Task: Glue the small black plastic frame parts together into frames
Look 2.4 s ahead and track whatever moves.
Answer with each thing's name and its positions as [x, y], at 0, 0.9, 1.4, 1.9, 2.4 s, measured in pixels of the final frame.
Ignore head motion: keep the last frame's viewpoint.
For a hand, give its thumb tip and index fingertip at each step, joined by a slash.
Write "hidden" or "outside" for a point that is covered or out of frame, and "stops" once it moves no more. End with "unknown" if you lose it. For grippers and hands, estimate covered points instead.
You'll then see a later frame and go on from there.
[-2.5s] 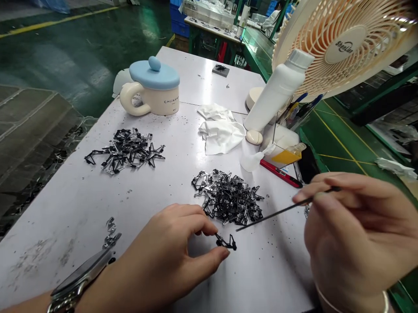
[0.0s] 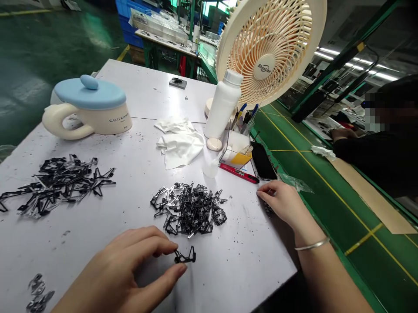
tiny silver insert piece: hidden [201, 229] [193, 242] [191, 246] [190, 247]
left hand: [177, 271]/[173, 252] [175, 261]/[174, 248] [162, 268]/[172, 251] [163, 274]/[175, 255] [163, 270]/[175, 253]
right hand: [261, 192]/[259, 194] [209, 232]/[201, 229] [197, 246]/[192, 242] stops

